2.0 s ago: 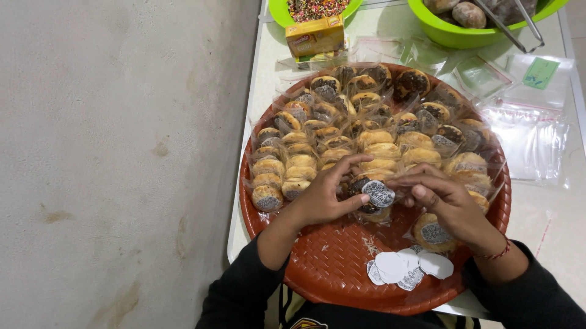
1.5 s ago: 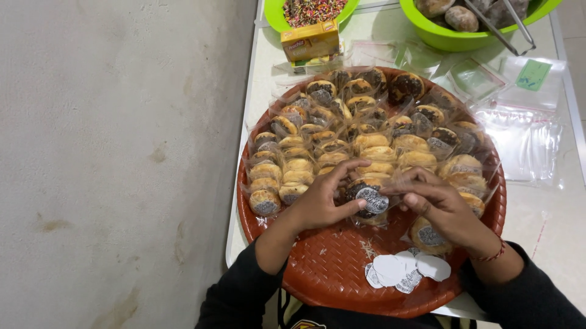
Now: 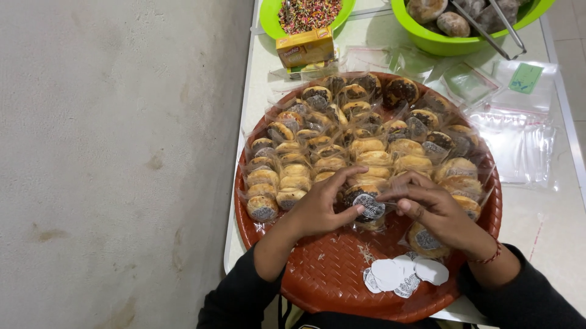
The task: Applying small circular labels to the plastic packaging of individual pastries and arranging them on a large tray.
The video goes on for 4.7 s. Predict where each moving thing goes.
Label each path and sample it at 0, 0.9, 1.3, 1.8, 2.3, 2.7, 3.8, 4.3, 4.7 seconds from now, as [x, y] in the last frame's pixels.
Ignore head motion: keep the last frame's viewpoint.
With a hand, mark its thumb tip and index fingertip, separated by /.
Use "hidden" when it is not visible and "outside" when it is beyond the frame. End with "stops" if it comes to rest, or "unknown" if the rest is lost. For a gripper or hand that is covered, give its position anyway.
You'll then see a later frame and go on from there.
chocolate-topped pastry in clear bag: [364, 200] [366, 200] [366, 198] [366, 200] [367, 198] [369, 198] [375, 200] [446, 112] [389, 72]
round printed label: [368, 206] [369, 205] [370, 202] [368, 205] [369, 204] [370, 203] [375, 211] [442, 122] [388, 80]
left hand: [362, 212]/[366, 168] [361, 208]/[362, 167] [361, 207]/[360, 164] [361, 210]/[362, 165] [359, 206]/[358, 162] [361, 209]/[360, 164] [369, 216]/[369, 175] [369, 211]/[371, 192] [366, 219]/[371, 211]
right hand: [401, 199]/[379, 196] [401, 200]/[380, 195] [403, 195]/[387, 197] [403, 197]/[385, 200] [402, 196]/[386, 198] [388, 210]/[386, 198] [390, 213]/[386, 183] [458, 137]/[482, 99] [396, 87]/[409, 61]

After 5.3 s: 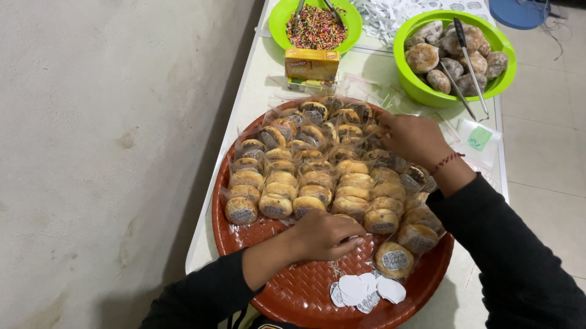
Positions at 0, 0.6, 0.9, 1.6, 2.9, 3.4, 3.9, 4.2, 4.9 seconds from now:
chocolate-topped pastry in clear bag: [391, 126] [391, 126] [391, 123] [367, 233] [320, 254] [320, 251] [324, 243] [337, 243] [344, 243]
round printed label: [385, 127] [379, 137] stops
round printed label: hidden hidden hidden hidden hidden [354, 275] [360, 242] [367, 224] [369, 226]
left hand: [360, 241]/[362, 237] [360, 239]/[365, 237] [361, 239]/[367, 235] [358, 246]/[363, 217] [315, 263]/[323, 247] [320, 258]/[336, 225] [320, 245]/[345, 217] [332, 247]/[348, 227] [338, 245]/[356, 226]
right hand: [384, 142]/[384, 129] [409, 102]/[415, 101] [408, 117]/[408, 120] [400, 227]/[397, 230] [363, 290]/[349, 261] [348, 281]/[354, 276] [356, 241]/[356, 247] [376, 217]/[374, 242] [369, 237]/[371, 236]

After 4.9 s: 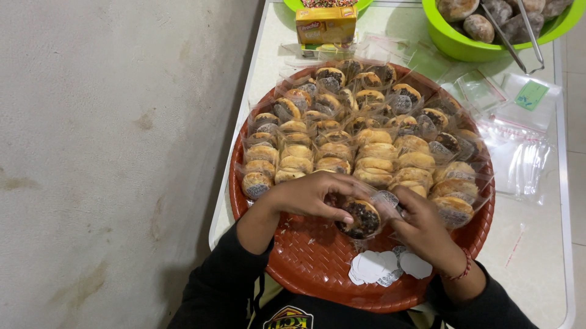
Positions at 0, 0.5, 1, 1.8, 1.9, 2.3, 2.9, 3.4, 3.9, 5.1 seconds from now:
chocolate-topped pastry in clear bag: [360, 218] [357, 211] [358, 199] [355, 193] [354, 193] [354, 193] [357, 194] [363, 192] [383, 197] [438, 75]
round printed label: [386, 200] [390, 189] [390, 192] [373, 193] [371, 193] [370, 192] [362, 196] [361, 196] [375, 205] [433, 83]
left hand: [349, 221]/[369, 200] [350, 216]/[368, 194] [355, 197]/[360, 171] [357, 188]/[361, 167] [357, 188]/[361, 167] [357, 188]/[361, 167] [358, 189]/[362, 167] [358, 194]/[363, 172] [365, 192]/[369, 166] [398, 104]/[415, 94]
right hand: [386, 212]/[388, 212] [401, 192]/[401, 186] [401, 194]/[408, 185] [412, 189]/[388, 191] [411, 190]/[386, 192] [412, 191]/[389, 187] [403, 197]/[379, 195] [395, 206]/[387, 182] [390, 216]/[396, 189] [445, 78]/[461, 66]

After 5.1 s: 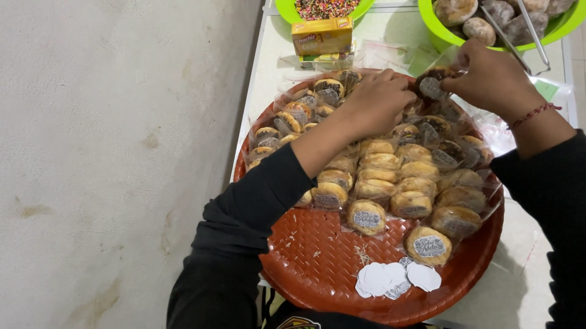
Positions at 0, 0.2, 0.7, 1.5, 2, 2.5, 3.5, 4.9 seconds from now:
chocolate-topped pastry in clear bag: [434, 84] [420, 89] [416, 92] stops
chocolate-topped pastry in clear bag: [376, 87] [376, 87] [376, 87] [410, 136] [346, 226] [338, 217] [339, 223] [348, 228]
round printed label: hidden hidden hidden hidden hidden hidden [393, 241] [379, 211]
left hand: [396, 112]/[413, 102] [394, 112]/[409, 110] [363, 116]/[379, 80] [355, 212]/[339, 147] [338, 233]/[346, 212] [333, 223]/[341, 200] [334, 231]/[340, 205] [342, 237]/[345, 203]
right hand: [444, 84]/[460, 71] [435, 94]/[439, 90] [409, 58]/[423, 56] [463, 112]/[464, 105] [398, 284]/[382, 257] [382, 278]/[368, 262] [371, 255]/[384, 250] [392, 217]/[393, 203]

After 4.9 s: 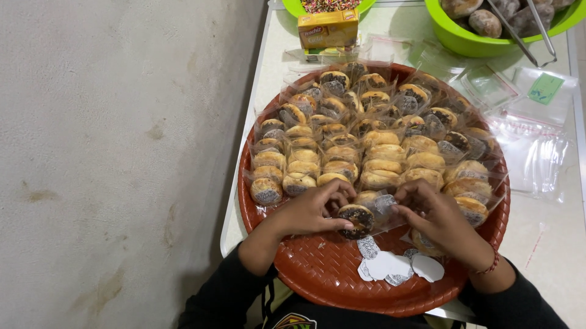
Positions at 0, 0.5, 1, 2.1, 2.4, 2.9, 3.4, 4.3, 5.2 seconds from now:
round printed label: [385, 205] [385, 214] [378, 213] [375, 212] [372, 212] [369, 215] [367, 220] [363, 220] [361, 220]
right hand: [399, 210]/[400, 196] [400, 213]/[394, 199] [399, 211]/[385, 206] [407, 205]/[385, 198] [405, 208]/[382, 202] [406, 212]/[383, 196] [404, 220]/[375, 199] [403, 218]/[375, 205] [402, 220]/[376, 210]

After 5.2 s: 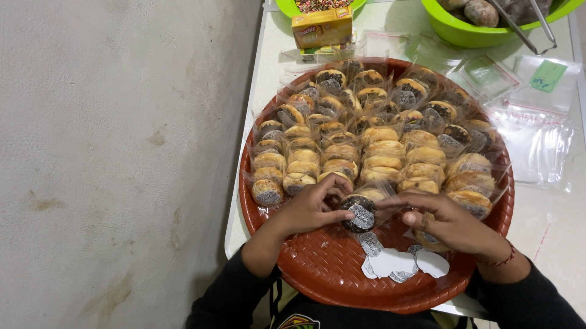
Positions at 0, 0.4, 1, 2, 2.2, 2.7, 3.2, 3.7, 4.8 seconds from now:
chocolate-topped pastry in clear bag: [357, 213] [356, 215] [357, 217] [372, 215] [374, 218] [446, 175] [423, 42] [392, 51] [381, 70]
round printed label: [361, 218] [360, 219] [360, 222] [373, 226] [376, 227] [398, 140] [421, 50] [393, 58] hidden
left hand: [351, 216]/[349, 194] [351, 218]/[349, 195] [352, 221]/[350, 197] [363, 227]/[367, 204] [366, 231]/[370, 207] [383, 226]/[374, 142] [378, 187]/[396, 137] [381, 191]/[395, 143] [344, 229]/[352, 239]
right hand: [402, 216]/[376, 207] [400, 219]/[374, 208] [400, 224]/[372, 213] [388, 229]/[379, 199] [388, 228]/[384, 212] [467, 197]/[465, 184] [429, 49]/[451, 34] [406, 48]/[414, 43] [396, 182]/[395, 164]

